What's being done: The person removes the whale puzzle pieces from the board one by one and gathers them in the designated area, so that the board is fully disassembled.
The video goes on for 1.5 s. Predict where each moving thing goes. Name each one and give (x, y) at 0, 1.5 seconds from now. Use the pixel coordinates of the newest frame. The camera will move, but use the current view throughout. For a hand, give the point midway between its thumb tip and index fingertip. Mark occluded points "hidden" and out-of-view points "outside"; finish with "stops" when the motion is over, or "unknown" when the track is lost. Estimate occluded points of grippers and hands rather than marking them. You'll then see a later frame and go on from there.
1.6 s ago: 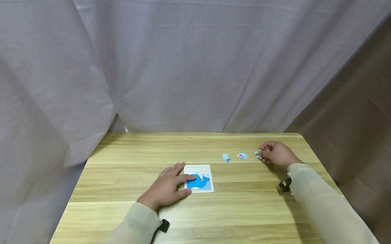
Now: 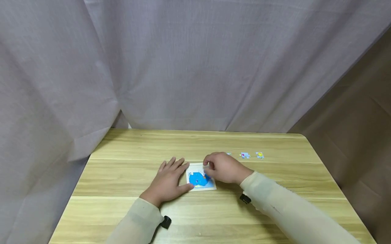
right hand: (211, 168) (202, 180)

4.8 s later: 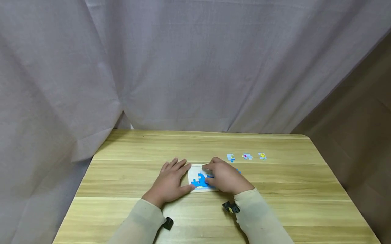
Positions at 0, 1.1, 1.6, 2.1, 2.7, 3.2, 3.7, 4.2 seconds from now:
blue whale back puzzle piece: (202, 178) (202, 177) (203, 177) (206, 176) (211, 175) (235, 164) (254, 169) (253, 170)
right hand: (210, 173) (209, 176) (209, 175) (211, 175) (218, 171) (243, 162) (260, 164) (260, 166)

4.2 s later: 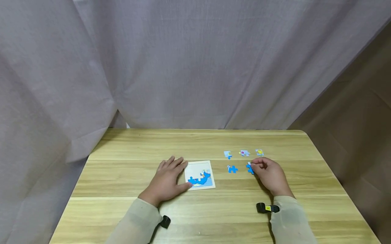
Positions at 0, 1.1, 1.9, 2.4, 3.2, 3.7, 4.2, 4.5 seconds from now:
blue whale tail puzzle piece: (206, 174) (206, 174) (206, 174) (204, 175) (202, 176) (203, 173) (231, 159) (250, 150)
right hand: (257, 163) (254, 163) (215, 169) (213, 178) (212, 177) (212, 173) (236, 157) (254, 147)

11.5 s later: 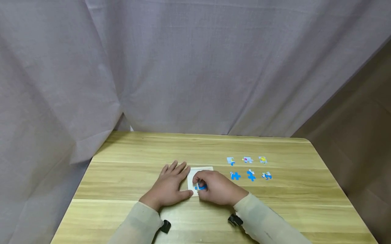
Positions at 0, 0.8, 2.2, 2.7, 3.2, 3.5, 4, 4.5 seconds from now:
blue whale chin puzzle piece: (198, 186) (199, 185) (237, 189) stops
right hand: (204, 186) (205, 182) (245, 187) (240, 185) (208, 185) (209, 187) (207, 188) (206, 191)

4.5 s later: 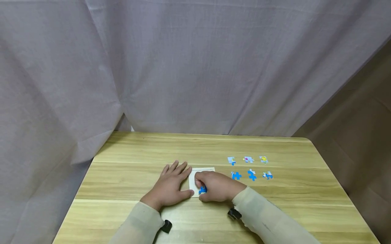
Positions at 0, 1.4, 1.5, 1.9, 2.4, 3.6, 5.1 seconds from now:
blue whale belly puzzle piece: (203, 190) (257, 189) stops
light blue corner puzzle piece: (211, 186) (211, 186) (211, 186) (211, 186) (211, 186) (231, 180) (274, 188)
right hand: (207, 191) (258, 190) (258, 190) (256, 187) (224, 184) (236, 175) (280, 185)

